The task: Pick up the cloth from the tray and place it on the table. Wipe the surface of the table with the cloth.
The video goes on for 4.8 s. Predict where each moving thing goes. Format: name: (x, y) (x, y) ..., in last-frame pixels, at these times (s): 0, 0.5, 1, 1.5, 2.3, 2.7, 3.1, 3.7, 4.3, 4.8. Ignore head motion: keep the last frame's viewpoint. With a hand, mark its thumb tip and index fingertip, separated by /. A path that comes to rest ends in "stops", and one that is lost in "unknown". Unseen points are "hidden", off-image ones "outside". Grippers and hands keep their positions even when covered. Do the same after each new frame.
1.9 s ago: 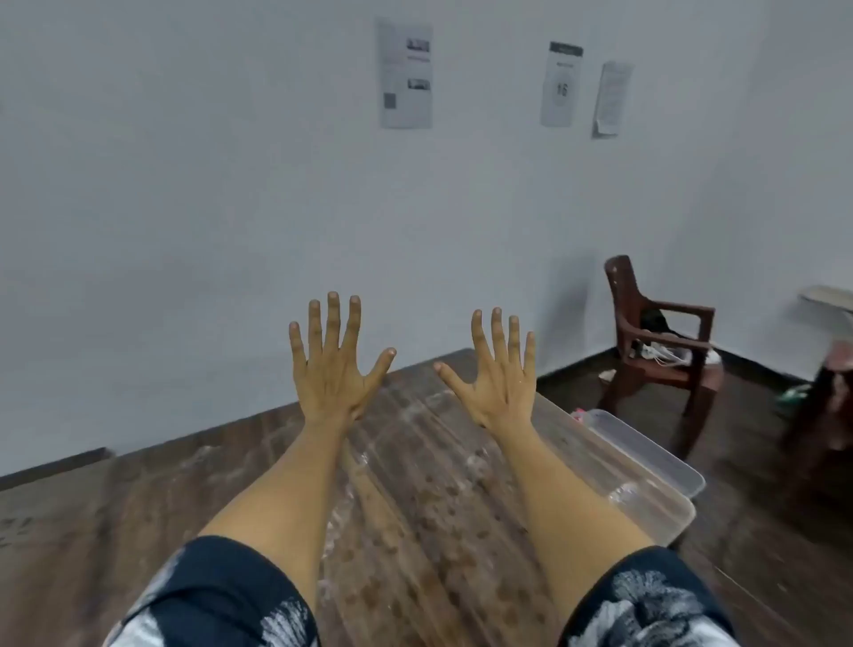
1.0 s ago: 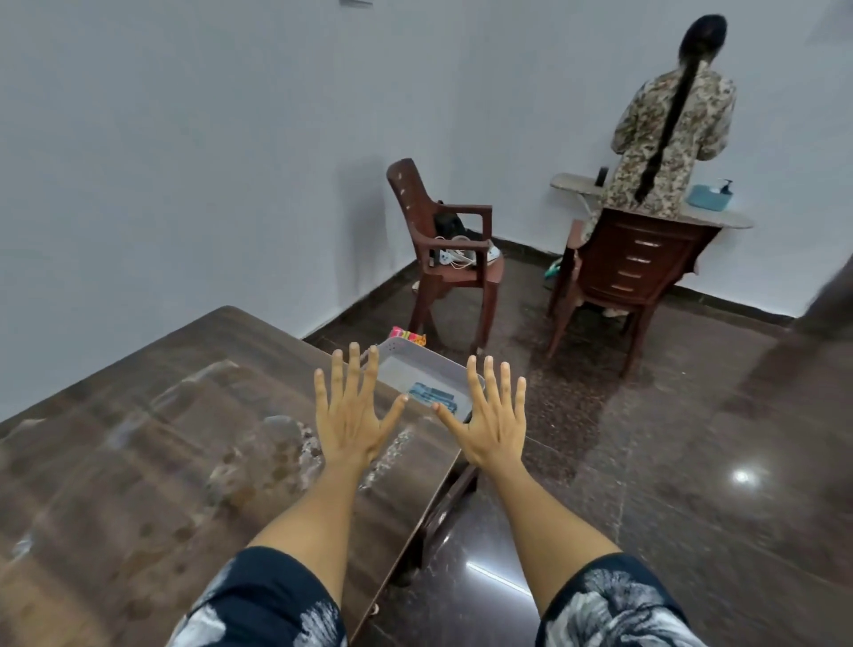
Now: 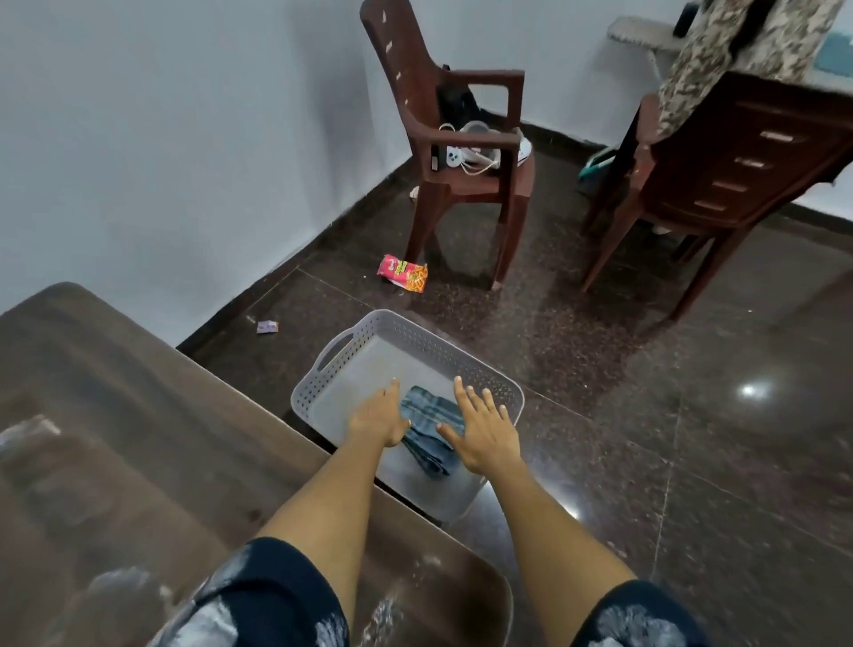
blue plaid cloth: (432, 428) (428, 433) (429, 402) (352, 409) hidden hidden hidden hidden hidden hidden
left hand: (408, 416)/(391, 371) (409, 439)/(392, 413) (409, 387)/(389, 385) (348, 334)/(360, 362) unknown
right hand: (438, 419)/(460, 374) (432, 440)/(451, 411) (419, 401)/(428, 387) (361, 350)/(339, 339) unknown

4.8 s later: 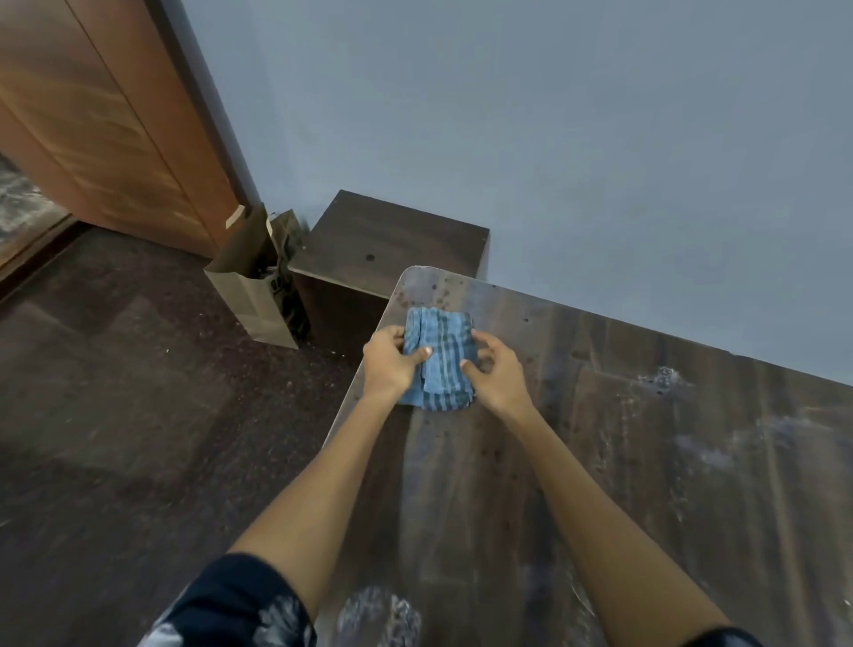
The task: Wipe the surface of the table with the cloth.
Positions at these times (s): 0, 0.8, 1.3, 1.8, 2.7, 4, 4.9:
blue plaid cloth: (439, 358) (419, 326) (424, 305) (430, 297) (450, 360) (459, 363) (393, 417)
left hand: (430, 349)/(417, 337) (368, 304)/(380, 294) (373, 310)/(396, 316) (369, 307)/(382, 303) (342, 320)/(374, 324) (368, 365)/(362, 343) (349, 408)/(354, 387)
right hand: (461, 360)/(471, 332) (399, 315)/(405, 284) (403, 292)/(410, 264) (411, 282)/(421, 255) (431, 347)/(443, 320) (439, 348)/(455, 319) (379, 421)/(366, 383)

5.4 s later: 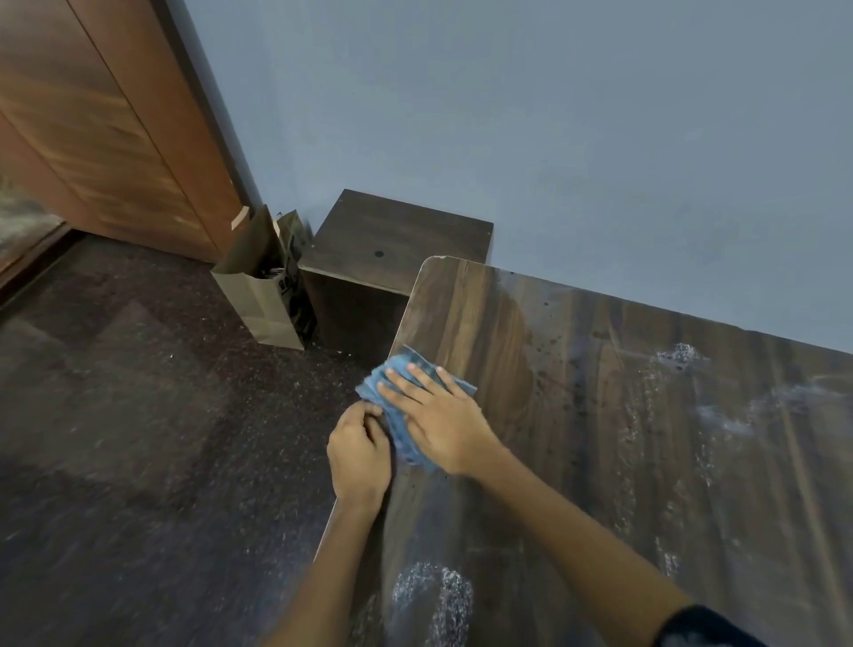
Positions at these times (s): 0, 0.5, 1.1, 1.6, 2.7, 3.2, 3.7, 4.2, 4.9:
blue plaid cloth: (412, 407) (410, 416) (440, 454) (403, 422) (433, 299) (419, 365) (430, 420) (411, 427) (384, 492)
left hand: (367, 419)/(381, 407) (366, 436)/(374, 416) (363, 448)/(361, 422) (366, 450)/(362, 421) (381, 405)/(378, 395) (369, 418)/(370, 395) (362, 451)/(357, 427) (333, 466)/(348, 457) (320, 483)/(291, 456)
right hand: (406, 415)/(382, 379) (410, 432)/(381, 400) (446, 466)/(417, 422) (402, 433)/(376, 396) (418, 307)/(407, 276) (401, 372)/(391, 336) (411, 436)/(405, 388) (390, 440)/(386, 388) (371, 519)/(357, 460)

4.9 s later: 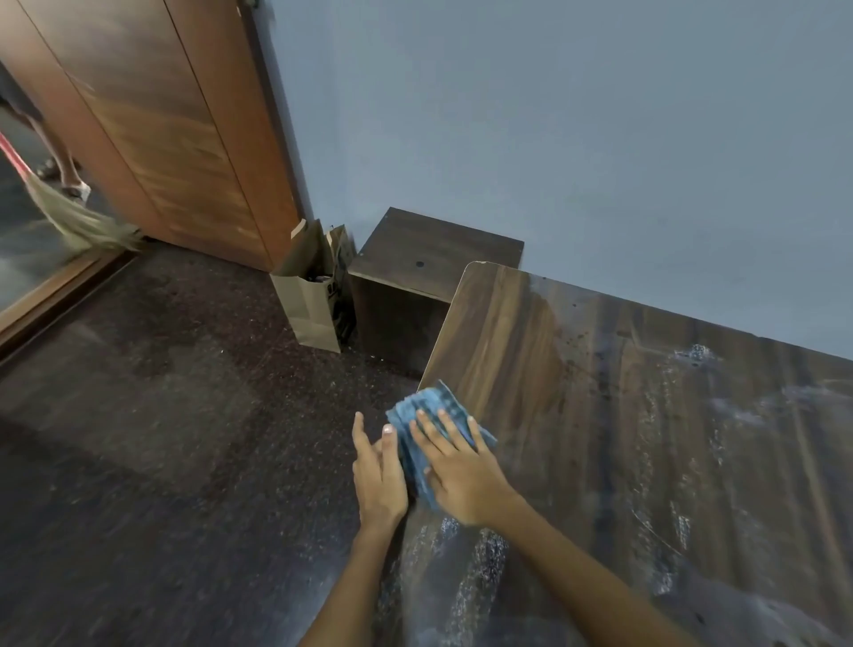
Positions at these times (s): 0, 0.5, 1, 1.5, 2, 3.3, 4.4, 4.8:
blue plaid cloth: (436, 442) (427, 447) (433, 460) (457, 438) (521, 438) (463, 411) (465, 419) (453, 502)
left hand: (387, 426)/(361, 408) (388, 441)/(366, 424) (384, 442)/(374, 433) (381, 450)/(360, 437) (369, 474)/(377, 463) (359, 473)/(381, 475) (349, 493)/(377, 488) (342, 492)/(379, 488)
right hand: (425, 462)/(413, 415) (416, 473)/(401, 424) (423, 486)/(410, 431) (433, 453)/(432, 401) (498, 440)/(511, 398) (442, 412)/(453, 380) (443, 429)/(445, 386) (449, 532)/(436, 488)

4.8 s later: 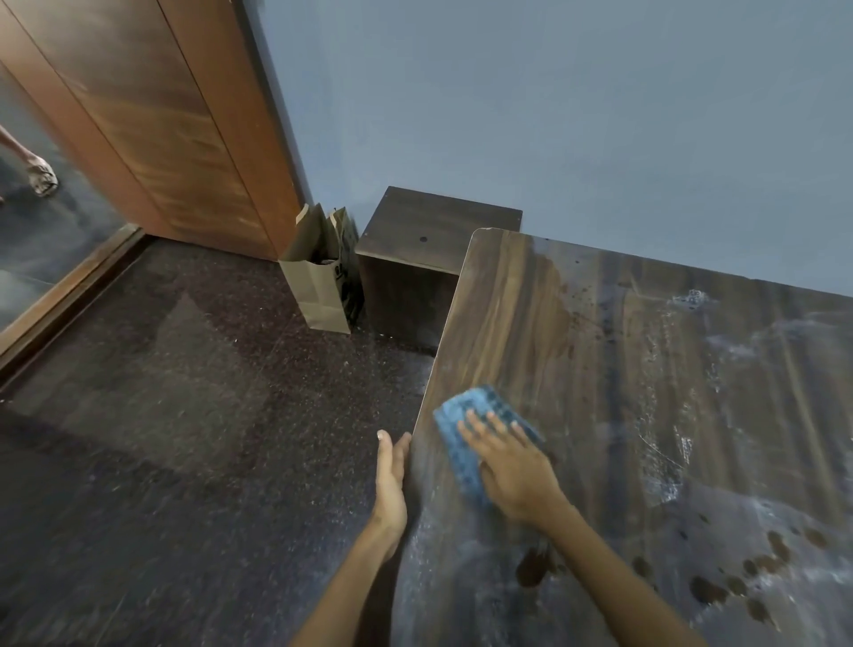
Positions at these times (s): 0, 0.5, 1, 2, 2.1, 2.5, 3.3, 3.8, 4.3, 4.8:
blue plaid cloth: (481, 439) (476, 442) (467, 443) (458, 430) (449, 468) (453, 438) (481, 519) (454, 552) (459, 553) (475, 573)
left hand: (385, 433)/(414, 433) (388, 431)/(417, 431) (402, 432)/(432, 426) (390, 431)/(421, 430) (384, 429)/(429, 433) (349, 445)/(375, 442) (345, 457)/(390, 460) (326, 467)/(381, 469) (325, 484)/(379, 484) (339, 509)/(375, 508)
right hand: (481, 463)/(464, 430) (472, 469)/(453, 435) (443, 475)/(440, 422) (438, 444)/(436, 403) (432, 506)/(422, 467) (432, 451)/(430, 404) (468, 547)/(462, 480) (448, 597)/(433, 544) (453, 588)/(434, 523) (468, 588)/(456, 528)

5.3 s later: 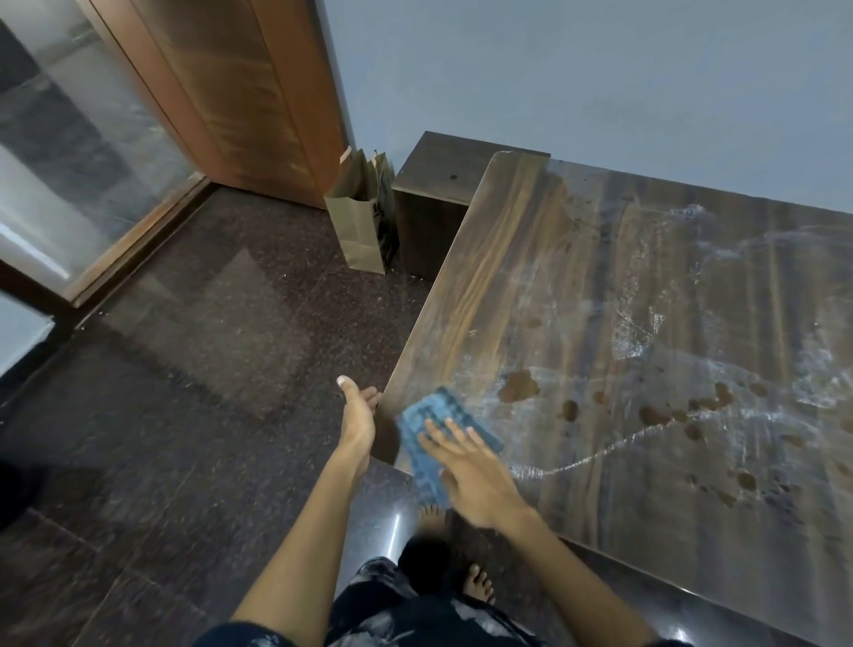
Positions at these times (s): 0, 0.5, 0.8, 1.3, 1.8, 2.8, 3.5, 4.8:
blue plaid cloth: (444, 443) (431, 448) (445, 389) (470, 431) (499, 455) (517, 392) (583, 262) (578, 170)
left hand: (339, 378)/(377, 390) (333, 379)/(375, 397) (333, 370)/(377, 394) (346, 354)/(388, 382) (388, 351)/(397, 364) (481, 303)/(476, 291) (512, 230)/(512, 213) (526, 210)/(521, 200)
right hand: (442, 458)/(422, 415) (421, 463)/(403, 424) (419, 397)/(420, 364) (433, 427)/(436, 414) (481, 461)/(473, 452) (512, 413)/(489, 414) (570, 268)/(564, 256) (557, 179)/(564, 151)

